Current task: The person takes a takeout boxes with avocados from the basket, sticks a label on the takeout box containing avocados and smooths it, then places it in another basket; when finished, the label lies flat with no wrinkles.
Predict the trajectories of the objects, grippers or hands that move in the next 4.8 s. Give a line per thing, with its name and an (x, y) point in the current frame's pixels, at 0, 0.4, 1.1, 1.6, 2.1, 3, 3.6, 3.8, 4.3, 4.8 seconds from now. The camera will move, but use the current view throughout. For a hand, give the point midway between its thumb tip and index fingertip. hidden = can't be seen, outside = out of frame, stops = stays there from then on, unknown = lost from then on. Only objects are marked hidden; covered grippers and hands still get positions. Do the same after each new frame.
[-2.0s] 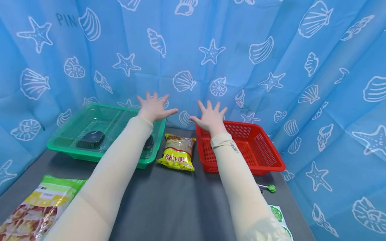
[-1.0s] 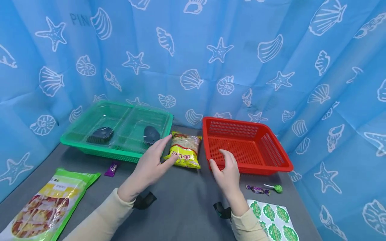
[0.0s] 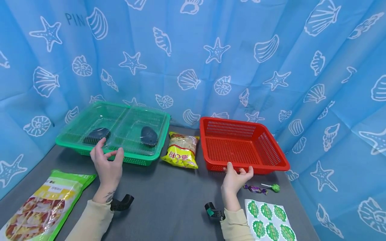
clear takeout box with avocado: (141, 131) (141, 131) (141, 131) (141, 131) (142, 129) (169, 149) (167, 207) (166, 212) (168, 211) (171, 210)
left hand: (118, 143) (119, 135) (125, 131) (129, 129) (131, 133) (132, 141) (141, 184) (144, 188) (137, 190) (142, 204)
right hand: (244, 164) (244, 164) (243, 164) (243, 164) (243, 164) (243, 164) (243, 164) (243, 164) (239, 179) (209, 212)

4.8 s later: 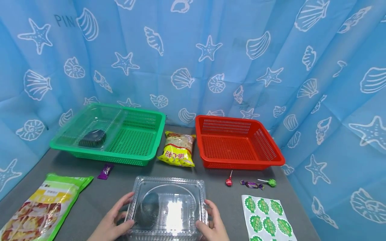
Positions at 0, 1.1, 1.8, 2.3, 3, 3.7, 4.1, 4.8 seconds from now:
clear takeout box with avocado: (168, 209) (178, 188) (177, 190) (178, 191) (173, 192) stops
white sheet of green labels: (268, 218) (268, 218) (260, 217) (261, 219) (245, 215) (199, 205) (195, 216) (176, 219)
round green label: hidden hidden hidden hidden (225, 217) (186, 180) (197, 190) (196, 203)
left hand: (138, 204) (154, 180) (154, 181) (153, 182) (142, 179) (186, 192) (193, 203) (166, 200)
right hand: (205, 209) (212, 186) (247, 199) (251, 203) (265, 193) (223, 188) (192, 201) (202, 203)

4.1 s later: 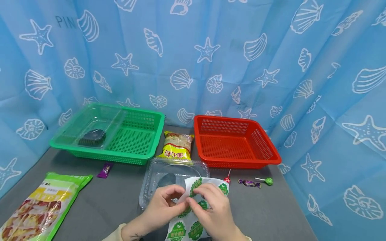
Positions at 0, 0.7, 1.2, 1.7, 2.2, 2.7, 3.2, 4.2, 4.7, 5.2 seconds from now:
white sheet of green labels: (194, 211) (176, 214) (109, 200) (97, 215) (104, 219) stops
round green label: (196, 187) (195, 199) (197, 190) (196, 191) (197, 188) (177, 173) (176, 161) (178, 174) stops
left hand: (191, 200) (165, 198) (89, 184) (80, 194) (87, 187) (164, 174) (172, 165) (174, 175) (177, 177) (180, 181)
right hand: (191, 197) (201, 199) (208, 195) (207, 196) (208, 191) (189, 180) (189, 163) (189, 177) (188, 180) (184, 183)

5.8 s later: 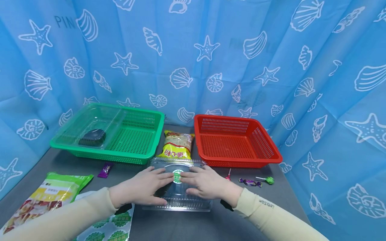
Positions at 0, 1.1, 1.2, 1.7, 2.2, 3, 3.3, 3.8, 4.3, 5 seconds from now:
clear takeout box with avocado: (177, 185) (178, 186) (178, 187) (176, 191) (177, 192) (176, 192) (176, 193) (176, 198) (176, 199) (203, 149)
round green label: (177, 176) (179, 176) (180, 176) (179, 179) (179, 179) (179, 179) (179, 181) (178, 187) (177, 187) (207, 138)
left hand: (176, 191) (155, 196) (154, 195) (139, 169) (103, 153) stops
right hand: (185, 186) (198, 188) (198, 189) (203, 188) (213, 175) (203, 176) (201, 177) (203, 181) (205, 181) (235, 147)

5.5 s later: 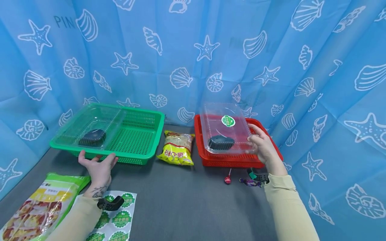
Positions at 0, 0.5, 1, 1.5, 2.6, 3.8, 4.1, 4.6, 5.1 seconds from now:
clear takeout box with avocado: (226, 129) (227, 135) (222, 138) stops
round green label: (228, 121) (228, 128) (221, 132) (222, 134) stops
right hand: (252, 131) (250, 134) (242, 136) (242, 141) (197, 112) (99, 136) (98, 137) (103, 136) (107, 133)

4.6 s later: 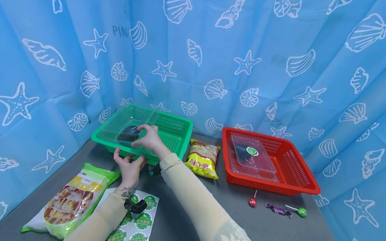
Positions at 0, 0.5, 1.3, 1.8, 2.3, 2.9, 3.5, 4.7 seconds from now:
clear takeout box with avocado: (127, 128) (130, 129) (144, 123) (172, 130) (199, 166) (200, 205) (202, 206) (203, 204)
left hand: (135, 151) (135, 151) (135, 151) (135, 151) (135, 152) (171, 162) (177, 182) (182, 192)
right hand: (138, 137) (141, 134) (165, 133) (207, 143) (243, 177) (254, 208) (253, 193) (243, 210)

